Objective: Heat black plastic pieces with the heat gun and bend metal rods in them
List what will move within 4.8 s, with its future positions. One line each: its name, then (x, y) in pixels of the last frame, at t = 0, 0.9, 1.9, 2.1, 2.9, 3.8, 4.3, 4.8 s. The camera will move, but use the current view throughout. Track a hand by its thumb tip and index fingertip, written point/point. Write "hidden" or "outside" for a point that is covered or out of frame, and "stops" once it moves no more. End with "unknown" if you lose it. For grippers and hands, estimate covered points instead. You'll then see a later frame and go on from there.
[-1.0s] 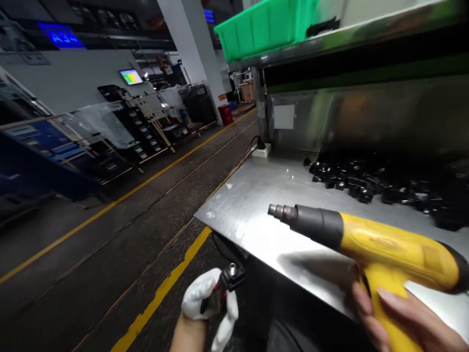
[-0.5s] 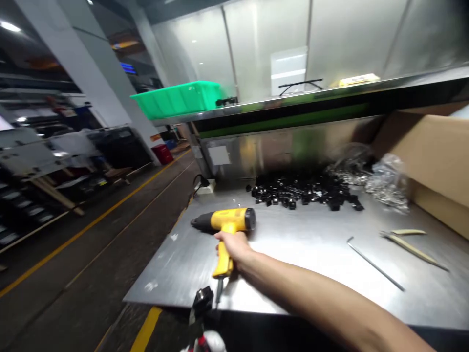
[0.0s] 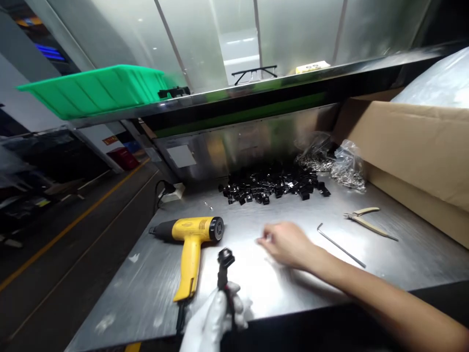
red and black handled pliers: (224, 286) (263, 269) (266, 280) (269, 285) (277, 318) (277, 313) (275, 325) (274, 325)
L-shaped metal hex key: (340, 247) (301, 247) (301, 262) (301, 272) (301, 305) (298, 314) (306, 308) (306, 294)
black plastic piece with metal insert: (226, 258) (272, 248) (276, 257) (277, 264) (278, 293) (277, 290) (280, 294) (279, 295)
left hand: (223, 288)/(236, 291) (269, 273)/(272, 263) (274, 284)/(274, 305) (276, 291)/(275, 315) (279, 321)/(289, 348) (280, 319)/(294, 349) (278, 329)/(285, 343) (278, 330)/outside
right hand: (258, 241)/(263, 246) (311, 243)/(299, 237) (309, 250)/(295, 256) (309, 259)/(295, 265) (301, 293)/(293, 309) (298, 308)/(287, 312) (302, 297)/(300, 318) (304, 288)/(308, 312)

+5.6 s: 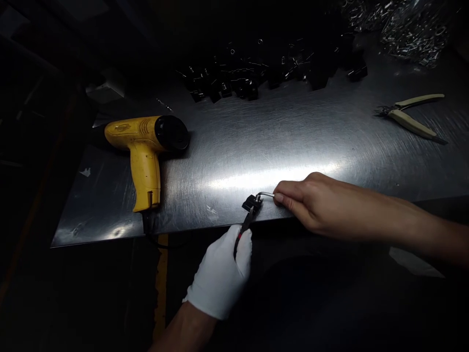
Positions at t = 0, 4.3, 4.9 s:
red and black handled pliers: (244, 227) (369, 119) (239, 95)
L-shaped metal hex key: (280, 198) hidden (321, 147)
left hand: (248, 234)/(249, 247) (365, 144)/(371, 118) (245, 110)/(233, 104)

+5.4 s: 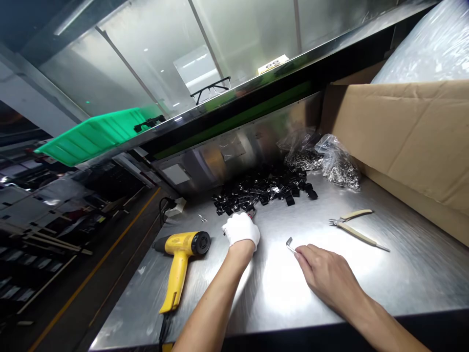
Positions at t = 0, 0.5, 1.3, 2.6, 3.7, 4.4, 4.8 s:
red and black handled pliers: (249, 216) (247, 221) (259, 254) (267, 293) (270, 279) (269, 291) (274, 290)
L-shaped metal hex key: (300, 256) (303, 250) (310, 258) stops
black plastic piece with metal insert: hidden (251, 202) (244, 232) (249, 281) (247, 268) (249, 277) (254, 283)
left hand: (252, 224)/(245, 221) (249, 227)/(250, 227) (235, 261)/(236, 243) (252, 287)/(257, 267) (239, 263)/(253, 264) (248, 277)/(255, 266) (255, 284)/(260, 270)
right hand: (300, 254)/(298, 258) (287, 244)/(287, 237) (260, 267)/(258, 272) (272, 303)/(260, 293) (274, 289)/(281, 311) (273, 298)/(274, 315) (278, 299)/(281, 313)

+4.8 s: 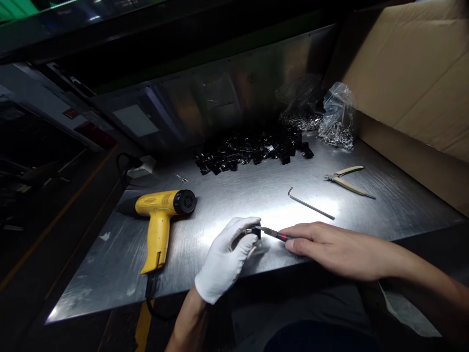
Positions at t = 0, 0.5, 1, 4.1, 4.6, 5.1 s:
yellow heat gun: (160, 206) (160, 206) (160, 206) hidden (151, 259) (153, 261)
red and black handled pliers: (279, 236) (299, 229) (356, 206) (263, 189) stops
L-shaped metal hex key: (310, 206) (310, 206) (301, 197) (229, 216) stops
black plastic piece with metal insert: (254, 233) (271, 220) (327, 188) (243, 181) stops
left hand: (254, 233)/(258, 222) (274, 223)/(276, 211) (340, 216)/(348, 215) unknown
right hand: (287, 242)/(285, 255) (306, 237)/(317, 252) (360, 213)/(363, 230) (265, 192)/(261, 203) (263, 194)/(260, 205) (262, 195)/(262, 207)

